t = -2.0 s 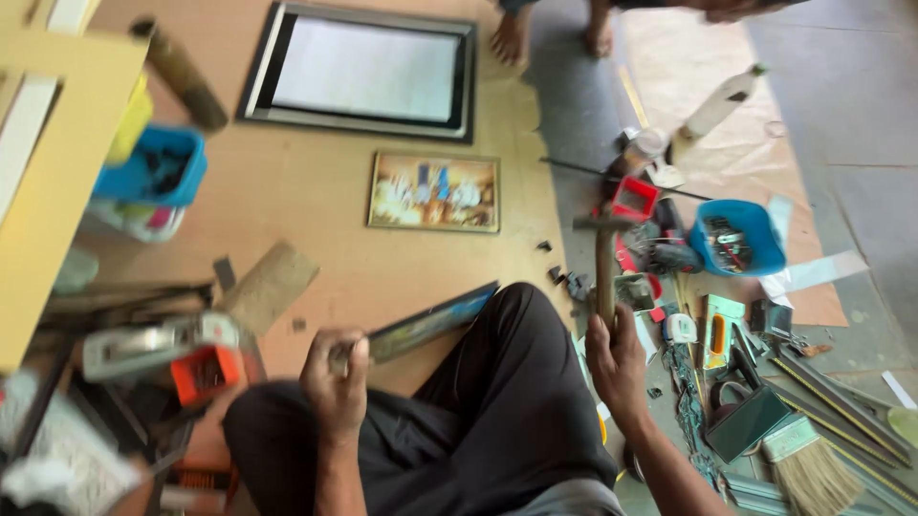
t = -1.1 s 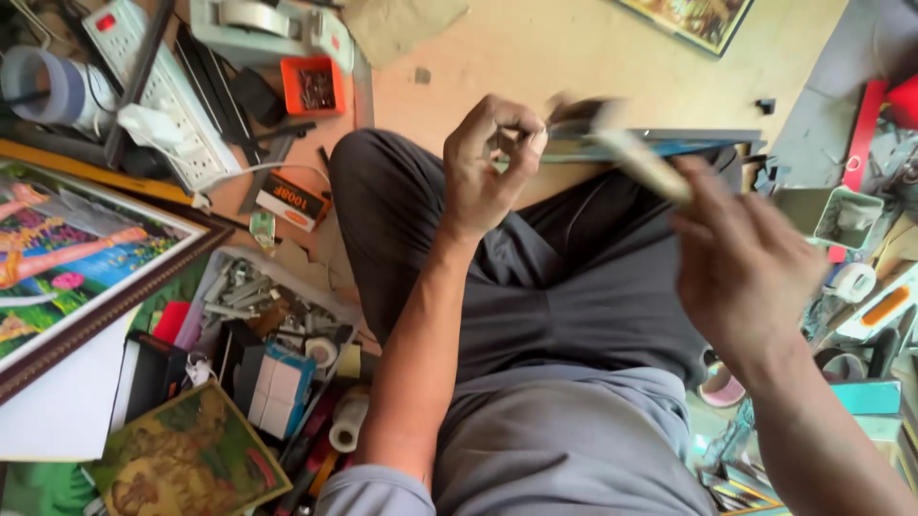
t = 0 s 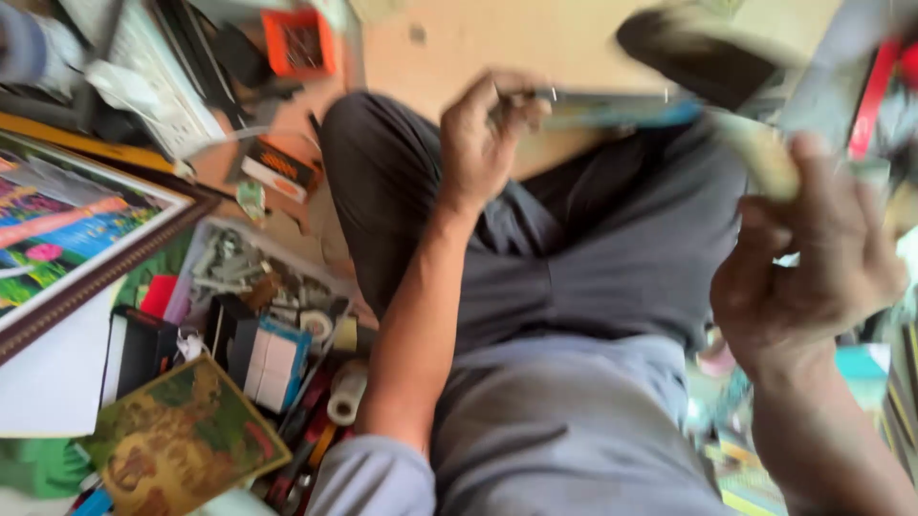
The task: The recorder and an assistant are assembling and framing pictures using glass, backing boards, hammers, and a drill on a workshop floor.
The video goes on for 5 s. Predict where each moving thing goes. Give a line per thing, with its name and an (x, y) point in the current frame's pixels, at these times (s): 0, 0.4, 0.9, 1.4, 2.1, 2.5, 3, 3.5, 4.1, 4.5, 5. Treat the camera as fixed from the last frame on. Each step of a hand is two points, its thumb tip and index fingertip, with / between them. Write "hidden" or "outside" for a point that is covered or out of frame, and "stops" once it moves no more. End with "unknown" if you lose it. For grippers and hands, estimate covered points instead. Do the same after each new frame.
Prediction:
wooden-handled hammer: hidden outside (868, 280) (791, 319) stops
black-framed picture of people and cattle: (610, 107) (603, 95) (593, 81) (588, 76) (560, 80) (570, 72) (575, 77) (566, 72) (588, 81) (598, 82) (600, 77)
small black corner piece: hidden hidden hidden (776, 113) (735, 91) (691, 93) (684, 105) (681, 107) (702, 120) (710, 131) (715, 127)
left hand: (546, 101)/(542, 87) (506, 73)/(498, 61) (728, 128)/(694, 60) (702, 95)/(719, 28) (697, 123)/(651, 73) (702, 114)/(655, 69) (679, 112)/(720, 36) (671, 117)/(692, 85) (692, 126)/(708, 102) (714, 150)/(710, 111) (726, 109)/(705, 98)
right hand: (769, 198)/(754, 145) (858, 196)/(885, 194) (748, 280)/(771, 276) (771, 115)/(791, 119) (740, 102)/(753, 77) (704, 113)/(700, 111) (702, 122)/(696, 94) (879, 149)/(881, 156) (885, 164)/(886, 160) (887, 164)/(900, 159) (909, 168)/(915, 162)

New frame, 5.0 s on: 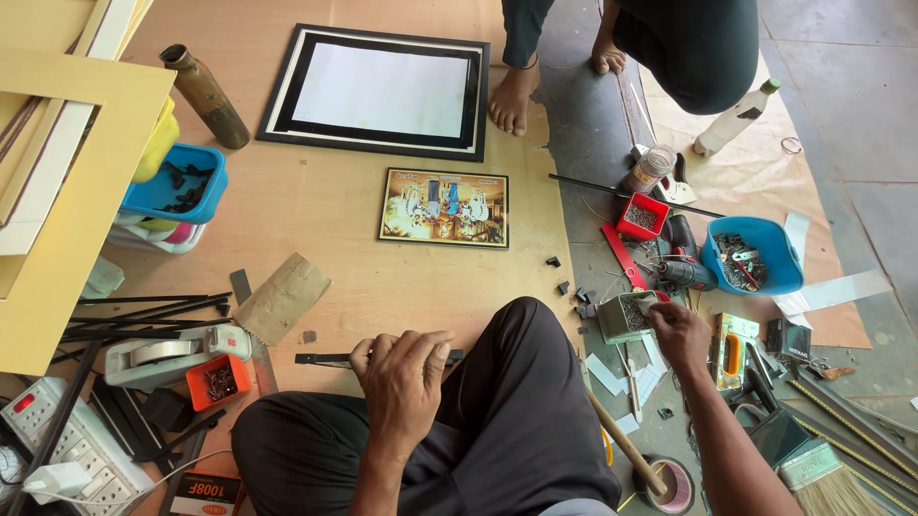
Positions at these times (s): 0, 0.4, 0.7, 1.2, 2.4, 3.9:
black-framed picture of people and cattle: (376, 360) (381, 363) (395, 370) (392, 375) (392, 377) (382, 363)
left hand: (450, 346)/(446, 343) (465, 362)/(454, 350) (481, 375)/(454, 351) (480, 364)/(455, 353) (474, 367)/(451, 356) (463, 354)/(431, 356)
right hand: (652, 311)/(653, 306) (630, 315)/(630, 311) (551, 330)/(554, 332) (474, 355)/(475, 354) (561, 349)/(558, 341) (580, 364)/(557, 339)

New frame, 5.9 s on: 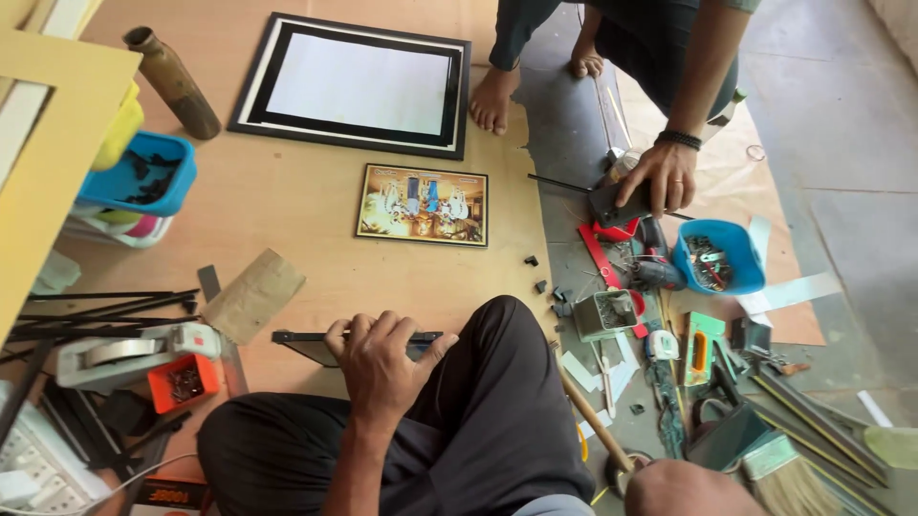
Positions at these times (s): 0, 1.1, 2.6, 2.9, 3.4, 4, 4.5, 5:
black-framed picture of people and cattle: (356, 347) (345, 346) (389, 347) (437, 335) (400, 343) (427, 348) (448, 329) (442, 329)
left hand: (452, 334)/(412, 337) (420, 333)/(418, 297) (404, 346)/(402, 323) (389, 351)/(384, 338) (350, 351)/(341, 345) (369, 355)/(363, 343) (376, 357)/(377, 347) (380, 356)/(378, 347)
right hand: (643, 498)/(644, 496) (603, 317)/(605, 312) (571, 270)/(565, 268) (345, 302)/(342, 306) (493, 271)/(497, 269) (438, 311)/(428, 315) (381, 342)/(388, 347) (379, 346)/(389, 345)

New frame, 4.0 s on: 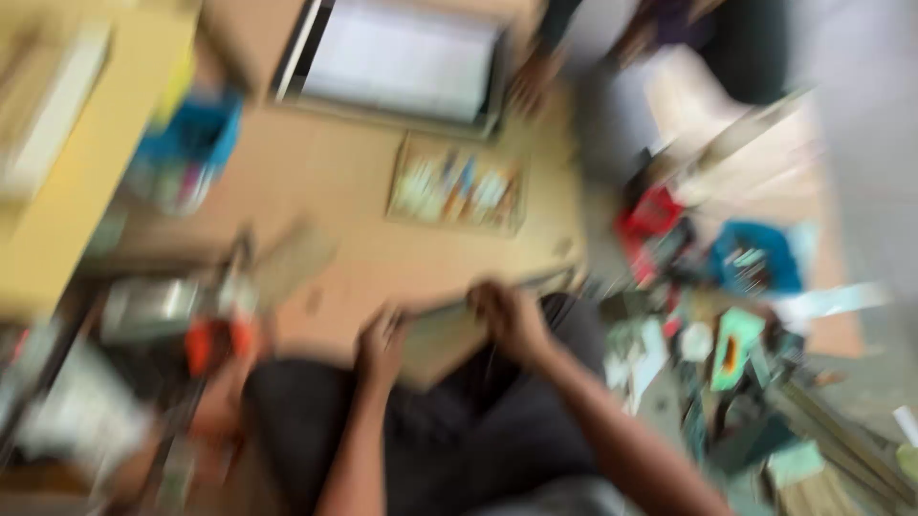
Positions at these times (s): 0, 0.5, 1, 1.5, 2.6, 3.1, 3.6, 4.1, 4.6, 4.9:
wooden-handled hammer: hidden hidden hidden hidden hidden (642, 418) (654, 384) (496, 326) (483, 319) (495, 311)
black-framed picture of people and cattle: (466, 315) (497, 304) (491, 303) (503, 297) (497, 300) (501, 304) stops
left hand: (407, 316)/(402, 302) (419, 322)/(420, 312) (423, 321)/(421, 312) (422, 319)/(420, 311) (418, 321)/(415, 316) stops
right hand: (490, 285)/(478, 287) (427, 309)/(432, 315) (423, 312)/(432, 312) (419, 311)/(433, 309) (633, 405)/(638, 392) (621, 406)/(623, 402) (641, 420)/(639, 418) (521, 354)/(515, 329) (521, 353)/(507, 326) (526, 350)/(514, 321)

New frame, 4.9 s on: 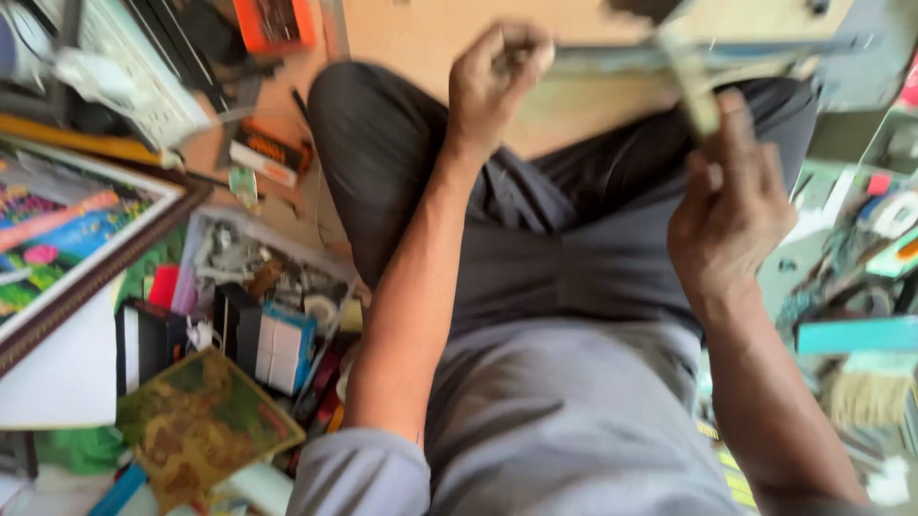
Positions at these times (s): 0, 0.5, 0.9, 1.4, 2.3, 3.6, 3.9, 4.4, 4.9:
wooden-handled hammer: (686, 69) (612, 78) (802, 67) (810, 282) hidden hidden hidden (797, 301) (797, 301)
black-framed picture of people and cattle: (688, 60) (687, 59) (693, 49) (750, 2) (781, 241) (757, 296) (661, 262) (590, 221) (676, 240)
left hand: (545, 51)/(542, 37) (540, 49)/(538, 31) (552, 42)/(549, 26) outside (748, 228)/(821, 138) (742, 122)/(741, 71) (636, 96)/(623, 37) (442, 58)/(464, 64) (495, 93)/(502, 28)
right hand: (698, 155)/(713, 104) (676, 147)/(683, 95) (755, 168)/(785, 122) (775, 312)/(798, 300) (892, 240)/(895, 223) outside (806, 229)/(826, 199) (738, 138)/(868, 72) outside

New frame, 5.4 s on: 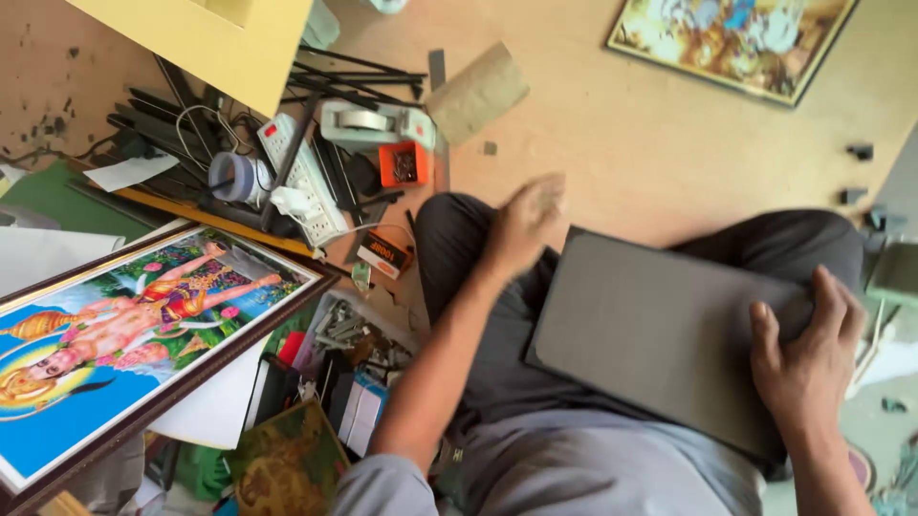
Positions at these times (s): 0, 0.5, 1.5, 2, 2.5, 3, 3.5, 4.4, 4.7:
black-framed picture of people and cattle: (667, 341) (655, 343) (637, 355) (635, 329) (692, 318) (699, 333) (699, 332) (696, 330) (696, 323)
grey-green tin of nails: (897, 272) (897, 272) (897, 272) (897, 272) (897, 272) (897, 272) (897, 272) outside outside
left hand: (557, 200)/(556, 172) outside outside outside (676, 185)/(682, 176) (784, 343)/(808, 334) (774, 341)/(801, 339) (765, 336)/(798, 337) (772, 332)/(800, 332)
right hand: (758, 308)/(824, 284) (740, 332)/(794, 318) (733, 353)/(784, 339) (723, 320)/(772, 301) (777, 308)/(832, 273) outside outside (911, 286)/outside outside

